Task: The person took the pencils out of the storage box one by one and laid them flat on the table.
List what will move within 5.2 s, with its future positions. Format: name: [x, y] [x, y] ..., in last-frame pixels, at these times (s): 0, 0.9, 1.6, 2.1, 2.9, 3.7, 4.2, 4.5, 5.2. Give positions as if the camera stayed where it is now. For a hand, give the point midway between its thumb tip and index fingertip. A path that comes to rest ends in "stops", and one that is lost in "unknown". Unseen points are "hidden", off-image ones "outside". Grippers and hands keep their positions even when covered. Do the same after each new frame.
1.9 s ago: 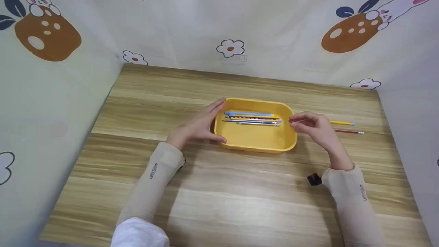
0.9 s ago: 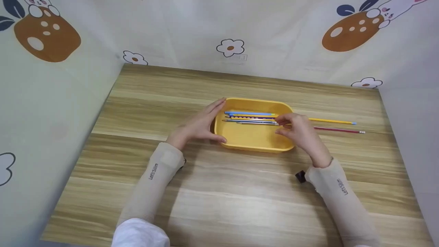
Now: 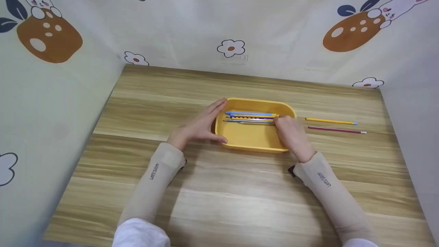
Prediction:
tan wooden pencil: [259, 123] [256, 127] [256, 122] [262, 119] [286, 105] [315, 101] [327, 103] [330, 106] [332, 110]
right hand: [275, 126] [275, 128] [273, 119] [282, 116] [310, 107] [339, 106] [352, 109] [354, 110] [355, 112]

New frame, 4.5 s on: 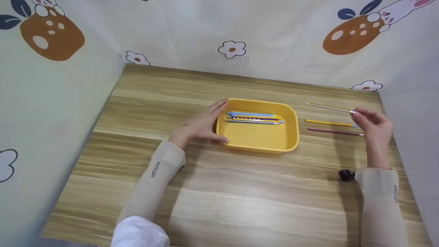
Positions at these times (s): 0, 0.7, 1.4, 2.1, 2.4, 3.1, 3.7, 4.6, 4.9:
tan wooden pencil: [329, 108] [331, 112] [330, 115] [328, 115] [328, 114] stops
right hand: [353, 113] [354, 114] [349, 117] [348, 117] [347, 118] [343, 120] [345, 121] [339, 115] [335, 115]

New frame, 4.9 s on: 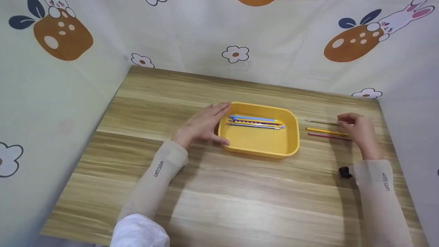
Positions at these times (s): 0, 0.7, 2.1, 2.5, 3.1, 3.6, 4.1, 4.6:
right hand: [335, 121] [325, 120] [300, 127] [283, 131] [271, 134] [271, 133] [270, 132] [275, 134]

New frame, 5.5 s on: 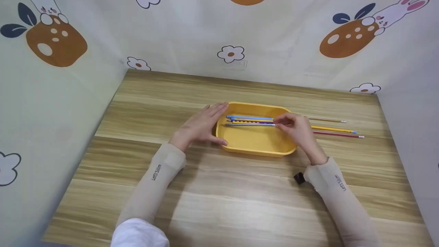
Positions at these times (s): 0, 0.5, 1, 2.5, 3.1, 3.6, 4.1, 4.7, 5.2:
blue pencil with silver markings: [251, 125] [253, 124] [258, 123] [302, 127] [320, 131] [333, 135] [333, 140] stops
right hand: [272, 125] [276, 121] [284, 120] [332, 127] [355, 135] [366, 140] [363, 144] [357, 143] [359, 142]

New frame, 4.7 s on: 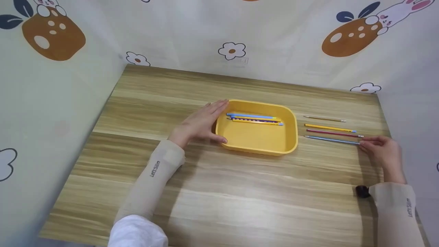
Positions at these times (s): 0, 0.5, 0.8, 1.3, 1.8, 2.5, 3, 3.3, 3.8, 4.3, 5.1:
right hand: [356, 143] [358, 141] [358, 141] [359, 143] [361, 143] [357, 137] [351, 133] [344, 132] [333, 128] [315, 124] [289, 118]

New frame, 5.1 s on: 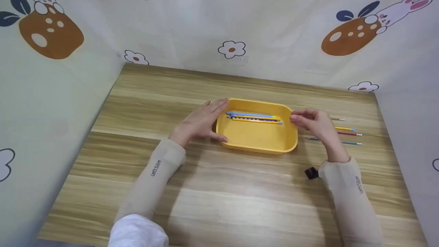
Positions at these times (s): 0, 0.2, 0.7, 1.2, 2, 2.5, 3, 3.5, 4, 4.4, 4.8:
dark blue pencil with orange dots: [252, 119] [252, 119] [252, 119] [252, 119] [252, 119] [252, 119] [252, 126] stops
yellow pencil with blue cap: [257, 121] [257, 121] [257, 121] [257, 121] [257, 121] [257, 121] [257, 130] stops
right hand: [289, 117] [285, 114] [271, 96] [265, 107] [266, 119] [266, 119] [265, 126] [268, 134] [269, 135] [270, 133] [268, 125]

